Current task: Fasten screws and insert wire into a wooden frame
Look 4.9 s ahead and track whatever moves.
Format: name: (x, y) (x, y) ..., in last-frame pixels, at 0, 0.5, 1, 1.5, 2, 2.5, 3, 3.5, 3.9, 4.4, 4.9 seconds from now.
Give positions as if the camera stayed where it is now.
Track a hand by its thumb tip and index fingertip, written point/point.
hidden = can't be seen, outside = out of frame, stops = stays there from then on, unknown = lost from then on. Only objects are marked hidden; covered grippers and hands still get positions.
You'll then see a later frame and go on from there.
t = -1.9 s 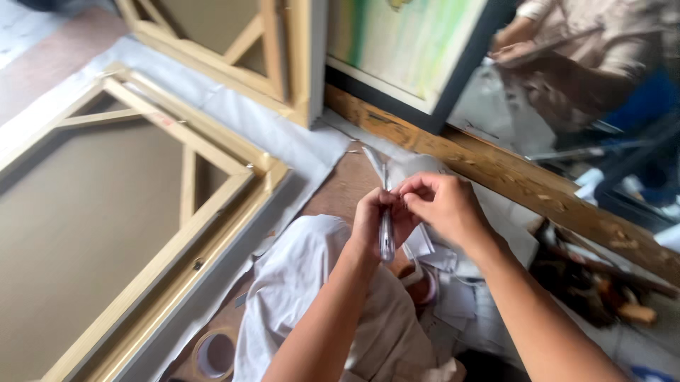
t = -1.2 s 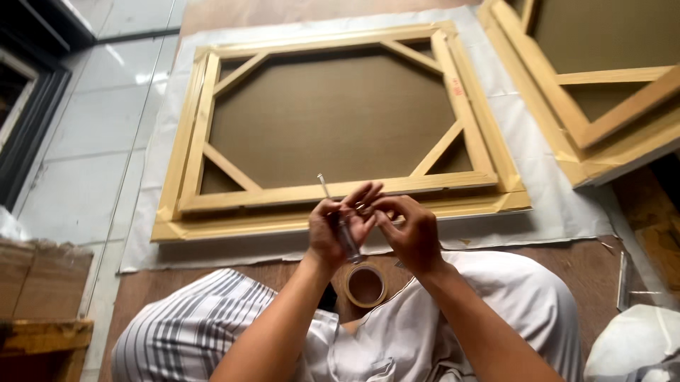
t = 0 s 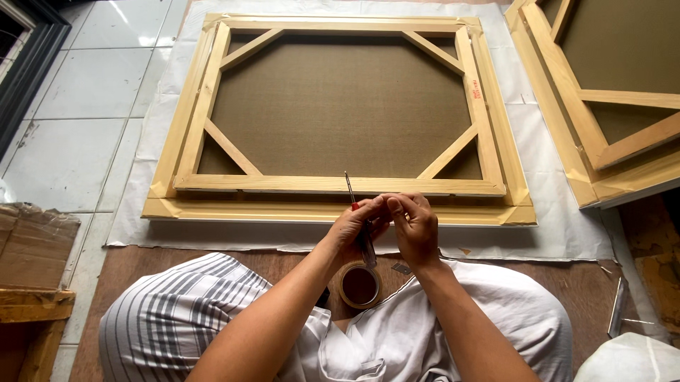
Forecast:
screwdriver with clear handle and red collar: (360, 223) (395, 223) (436, 228) (436, 231) (436, 231) (447, 235) (429, 213) (420, 207) (416, 203) (411, 200) (408, 195)
small metal D-ring hanger with screw: hidden (341, 172) (396, 215) (393, 214) (396, 215) (401, 210) stops
left hand: (382, 199)/(382, 204) (344, 154)/(340, 155) (398, 199)/(400, 195) (391, 191)/(395, 189) (395, 189)/(400, 187) (410, 216)/(418, 215) (413, 212)/(413, 207) (409, 210)/(412, 204) (410, 212)/(414, 207) (409, 212)/(414, 207) (392, 248)/(405, 228)
right hand: (391, 197)/(382, 197) (414, 237)/(403, 233) (440, 240)/(448, 232) (443, 246)/(448, 237) (444, 244)/(450, 238) (453, 243)/(458, 230) (439, 222)/(433, 212) (429, 214)/(427, 208) (424, 206)/(423, 202) (415, 202)/(413, 199) (400, 200)/(413, 169)

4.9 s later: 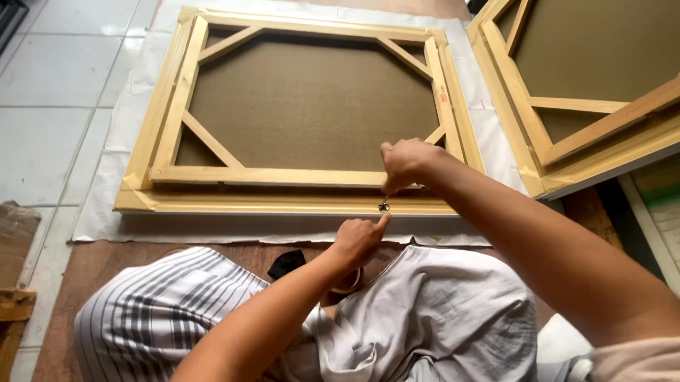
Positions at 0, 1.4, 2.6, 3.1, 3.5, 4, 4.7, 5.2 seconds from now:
right hand: (383, 193)/(394, 165) (385, 171)/(405, 182) (391, 174)/(402, 183) (392, 187)/(389, 172) (397, 178)/(411, 174) (407, 193)/(376, 184) (384, 188)/(397, 198) (395, 183)/(409, 188)

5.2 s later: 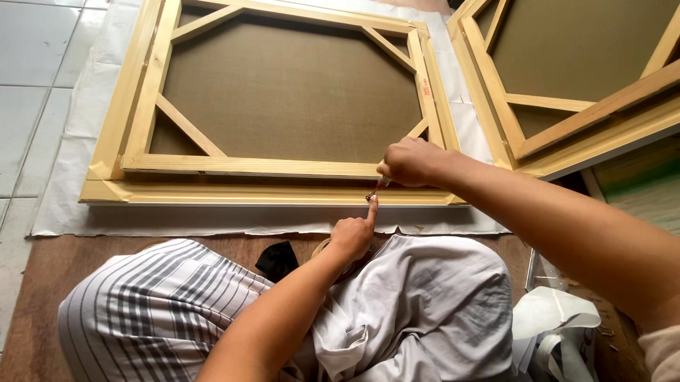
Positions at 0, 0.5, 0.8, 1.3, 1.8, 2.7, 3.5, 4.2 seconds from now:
right hand: (382, 171)/(395, 176) (364, 178)/(385, 181) (390, 182)/(382, 194) (394, 181)/(398, 183) (391, 179)/(382, 188) (382, 185)/(396, 176) (386, 188)/(381, 196) (382, 179)/(376, 180)

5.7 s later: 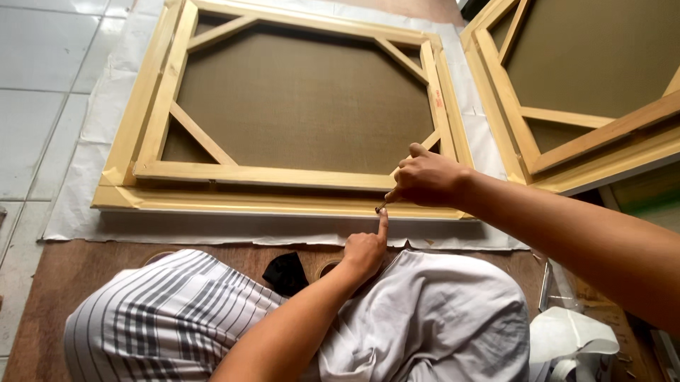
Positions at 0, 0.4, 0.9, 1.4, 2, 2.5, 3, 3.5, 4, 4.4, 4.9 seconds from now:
right hand: (401, 192)/(404, 200) (393, 195)/(388, 196) (382, 195)/(397, 189) (394, 202)/(390, 209) (392, 198)/(387, 202) (401, 202)/(393, 209) (414, 190)/(399, 200) (393, 195)/(401, 197) (392, 195)/(392, 195) (397, 200)/(393, 208) (395, 197)/(388, 201)

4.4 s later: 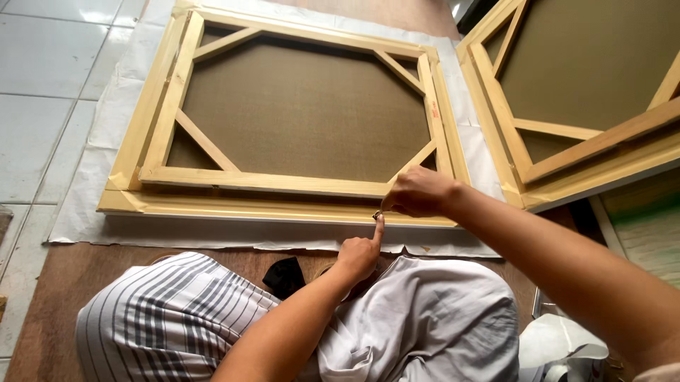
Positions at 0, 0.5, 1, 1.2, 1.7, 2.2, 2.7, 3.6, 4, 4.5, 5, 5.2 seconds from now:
screwdriver with clear handle and red collar: (389, 205) (388, 204) (379, 199) (381, 199) (386, 207) (392, 202) (384, 198) (406, 200) (385, 191) (385, 196) (396, 195) (395, 196)
right hand: (392, 204)/(388, 212) (391, 202)/(384, 205) (382, 201)/(377, 202) (384, 201)/(379, 201) (395, 203)/(389, 208) (391, 204)/(393, 191) (374, 197)/(390, 196) (413, 207)/(400, 192) (385, 196)/(376, 200) (387, 197)/(386, 197) (405, 188)/(395, 197) (400, 192)/(395, 204)

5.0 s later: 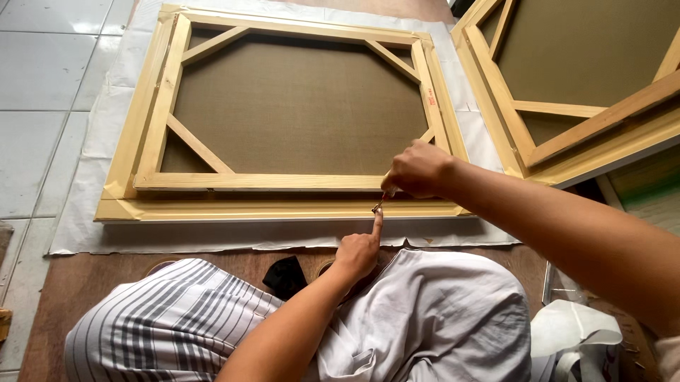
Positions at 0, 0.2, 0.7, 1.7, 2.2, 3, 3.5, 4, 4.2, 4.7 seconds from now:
screwdriver with clear handle and red collar: (389, 192) (388, 189) (387, 197) (388, 192) (395, 198) (496, 229) (511, 230) stops
small metal D-ring hanger with screw: (377, 210) (377, 208) (376, 211) (375, 210) (375, 210) (374, 211) (374, 211) (332, 207) (290, 200) (168, 207)
wooden frame with stretched canvas: (295, 112) (295, 112) (295, 112) (295, 112) (295, 112) (295, 112) (295, 112) (285, 113) (276, 106) (252, 126)
left hand: (369, 250)/(378, 212) (370, 247)/(380, 210) (369, 251)/(379, 213) (363, 250)/(372, 218) (362, 248)/(372, 217) (368, 225)/(374, 220) (328, 209)/(338, 223) (271, 198)/(284, 215) (219, 176)/(229, 207) (114, 161)/(121, 171)
right hand: (402, 183)/(393, 193) (397, 188)/(392, 200) (389, 192)/(390, 192) (373, 191)/(374, 194) (386, 198)/(379, 201) (487, 214)/(501, 221) (461, 189)/(479, 199) (455, 207)/(466, 214) (435, 228)/(430, 250) (391, 206)/(379, 205)

